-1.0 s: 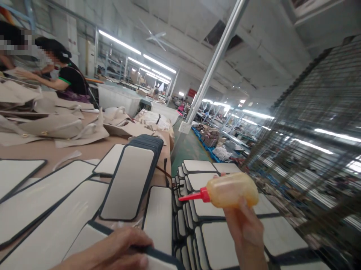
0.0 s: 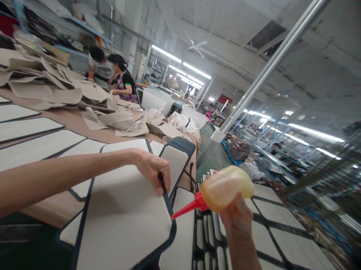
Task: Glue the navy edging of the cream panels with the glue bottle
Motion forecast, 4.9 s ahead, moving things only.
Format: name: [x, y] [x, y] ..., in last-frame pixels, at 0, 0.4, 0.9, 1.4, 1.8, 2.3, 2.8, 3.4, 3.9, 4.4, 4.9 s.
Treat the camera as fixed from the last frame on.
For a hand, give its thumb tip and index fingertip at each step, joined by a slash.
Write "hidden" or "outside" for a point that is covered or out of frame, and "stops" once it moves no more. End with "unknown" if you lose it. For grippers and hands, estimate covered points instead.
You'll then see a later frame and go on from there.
cream panel with navy edging: [125, 211] [122, 214] [123, 212] [120, 207] [116, 198] [108, 199] [99, 198] [97, 197] [106, 195] [112, 201] [108, 203]
yellow glue bottle with red nozzle: [222, 190] [219, 191] [228, 204] [228, 200] [230, 200] [224, 204] [221, 209] [222, 218] [223, 212] [224, 206] [217, 194]
left hand: [164, 201]/[167, 203] [164, 202]/[166, 205] [162, 191]/[161, 193] [158, 184]/[159, 187] [156, 174]/[154, 179] [150, 173]/[144, 174] [147, 169]/[142, 171] [143, 163]/[141, 166] [142, 158]/[138, 159] [143, 157]/[138, 158] [140, 154]/[135, 159]
right hand: [237, 189]/[224, 174] [233, 190]/[222, 174] [244, 204]/[235, 182] [241, 203]/[234, 184] [246, 205]/[240, 187] [239, 208]/[237, 190] [227, 216]/[225, 197] [235, 223]/[227, 199] unknown

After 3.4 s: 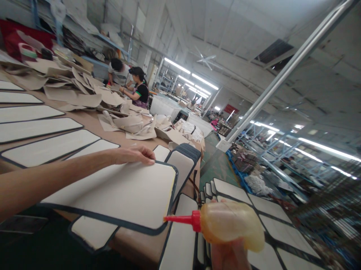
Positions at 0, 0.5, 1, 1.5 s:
cream panel with navy edging: [116, 191] [121, 190] [126, 196] [122, 198]
yellow glue bottle with red nozzle: [227, 224] [229, 217] [230, 211] [222, 200]
left hand: [155, 164]/[153, 167] [155, 160]/[150, 160] [155, 158]/[150, 159] [153, 156]/[147, 160]

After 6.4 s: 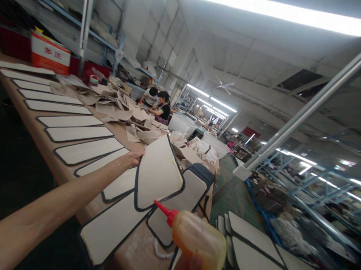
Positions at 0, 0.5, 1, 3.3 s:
cream panel with navy edging: [159, 174] [153, 158] [163, 185] hidden
yellow glue bottle with red nozzle: hidden [210, 221] [172, 220] [247, 245]
left hand: [149, 147]/[151, 149] [134, 148]/[138, 147] [137, 184]/[145, 177] unknown

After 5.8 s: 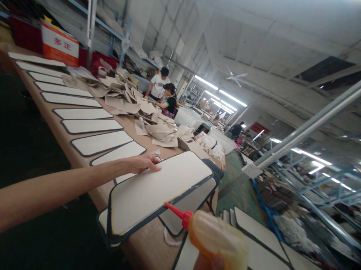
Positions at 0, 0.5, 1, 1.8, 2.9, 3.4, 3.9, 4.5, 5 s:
cream panel with navy edging: [158, 189] [159, 185] [147, 186] [146, 195] [154, 198] [157, 198] [157, 195] [159, 210] [163, 198]
yellow glue bottle with red nozzle: hidden hidden [268, 256] [275, 251] [242, 247] [268, 247] [222, 241] [228, 213] [196, 216]
left hand: [165, 172]/[165, 170] [164, 170]/[163, 168] [156, 169]/[160, 168] [152, 173]/[158, 174] [160, 176]/[168, 175] [163, 176]/[167, 175] [164, 175]/[168, 172] [163, 191]/[172, 184] [168, 182]/[171, 178]

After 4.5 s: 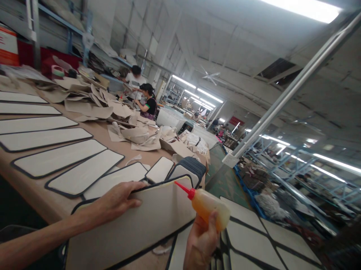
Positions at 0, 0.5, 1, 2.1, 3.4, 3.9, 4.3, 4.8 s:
cream panel with navy edging: [134, 224] [139, 208] [139, 201] hidden [140, 213] [142, 209] [144, 217] [161, 249]
yellow glue bottle with red nozzle: [208, 207] [177, 219] [198, 211] [192, 210] [183, 216] [188, 233] [212, 235] [222, 238]
left hand: [138, 201]/[150, 190] [144, 189]/[148, 184] [142, 183]/[148, 177] unknown
right hand: [217, 209]/[220, 206] [187, 220]/[196, 212] [204, 214]/[205, 208] [202, 209]/[197, 207] [191, 217]/[204, 212] [194, 234]/[208, 222] [216, 242]/[222, 232] [233, 242]/[227, 237]

